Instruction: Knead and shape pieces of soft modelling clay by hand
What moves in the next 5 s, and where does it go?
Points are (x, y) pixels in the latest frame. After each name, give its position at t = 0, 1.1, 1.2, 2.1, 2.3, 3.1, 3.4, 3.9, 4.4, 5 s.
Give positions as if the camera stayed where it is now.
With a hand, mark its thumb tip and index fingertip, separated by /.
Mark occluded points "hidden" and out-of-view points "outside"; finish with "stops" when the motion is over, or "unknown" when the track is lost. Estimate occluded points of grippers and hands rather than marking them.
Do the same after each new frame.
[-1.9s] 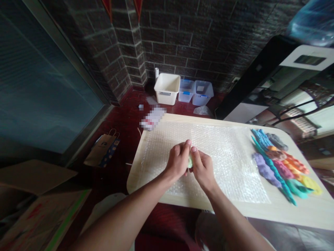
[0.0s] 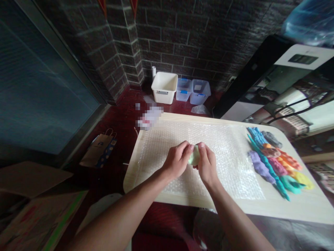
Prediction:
left hand: (194, 146)/(189, 157) (194, 148)/(192, 152) (195, 148)/(194, 150) (197, 147)/(195, 146) (199, 148)/(197, 151) (193, 146)/(191, 150) (194, 144)/(193, 146) (195, 144)/(194, 143) (197, 147)/(196, 148) (196, 147)/(194, 150)
right hand: (200, 142)/(195, 155) (195, 144)/(193, 149) (195, 144)/(192, 147) (195, 143)/(195, 146) (198, 141)/(196, 146) (192, 146)/(190, 148) (194, 144)/(193, 148) (196, 143)/(196, 146) (193, 144)/(193, 146) (194, 144)/(193, 148)

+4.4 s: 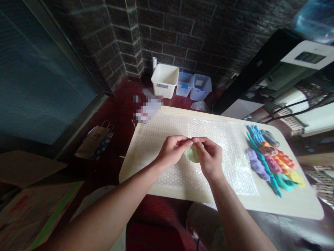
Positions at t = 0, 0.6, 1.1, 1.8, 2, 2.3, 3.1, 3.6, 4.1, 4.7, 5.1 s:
pale green modelling clay: (192, 153) (191, 153) (192, 153) (186, 152) (188, 151) (187, 153) (190, 152) (191, 157) (190, 156) (189, 154) (187, 149)
left hand: (196, 142)/(195, 144) (196, 142)/(193, 145) (195, 145)/(191, 150) (189, 136)/(186, 147) (191, 138)/(183, 150) (191, 139)/(186, 150) (188, 137)/(186, 151) (193, 144)/(185, 153) (193, 145)/(187, 152) (191, 141)/(186, 151) (189, 136)/(187, 143)
right hand: (193, 139)/(192, 141) (194, 139)/(192, 143) (194, 138)/(192, 144) (189, 141)/(188, 156) (195, 139)/(188, 155) (192, 138)/(190, 154) (196, 138)/(192, 154) (193, 141)/(196, 154) (194, 142)/(194, 152) (193, 140)/(195, 153) (192, 141)/(191, 153)

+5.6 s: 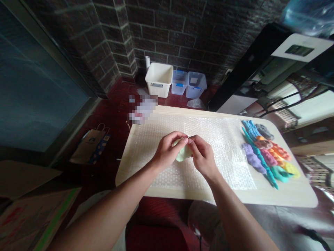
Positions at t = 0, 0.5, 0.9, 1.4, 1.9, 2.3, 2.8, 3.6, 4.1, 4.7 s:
pale green modelling clay: (183, 152) (182, 150) (182, 149) (184, 150) (183, 148) (183, 143) (184, 145) (186, 148) (186, 147) (186, 151)
right hand: (188, 139)/(187, 147) (187, 140)/(186, 147) (186, 141)/(186, 145) (188, 139)/(187, 143) (189, 139)/(187, 142) (189, 138)/(188, 141) (189, 138)/(188, 140) (190, 137)/(188, 136) (190, 139)/(189, 139) (186, 141)/(187, 142)

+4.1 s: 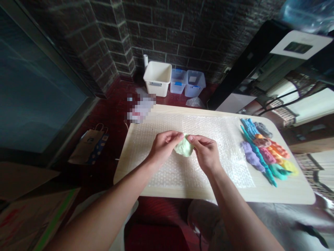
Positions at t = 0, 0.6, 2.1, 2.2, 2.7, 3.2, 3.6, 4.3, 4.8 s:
left hand: (185, 135)/(185, 139) (187, 138)/(185, 140) (183, 136)/(184, 141) (183, 136)/(184, 140) (185, 138)/(184, 143) (183, 133)/(182, 131) (186, 139)/(184, 143) (181, 134)/(181, 134) (185, 136)/(184, 139)

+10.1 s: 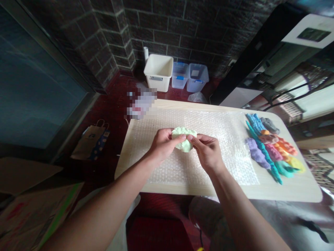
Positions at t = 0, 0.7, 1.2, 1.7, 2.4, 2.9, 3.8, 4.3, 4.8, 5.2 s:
pale green modelling clay: (184, 138) (188, 138) (188, 141) (187, 138) (185, 138) (188, 136) stops
left hand: (190, 136)/(188, 136) (189, 135)/(187, 136) (188, 136)/(187, 138) (185, 130)/(185, 134) (191, 138)/(189, 134) (193, 137)/(192, 134) (192, 139)/(189, 138) (192, 138)/(190, 136) stops
right hand: (188, 137)/(187, 141) (190, 136)/(189, 139) (188, 138)/(188, 142) (192, 135)/(191, 139) (190, 136)/(187, 134) (189, 138)/(187, 138) (188, 139)/(187, 143) (189, 137)/(186, 138) (192, 135)/(190, 142) (191, 135)/(190, 140)

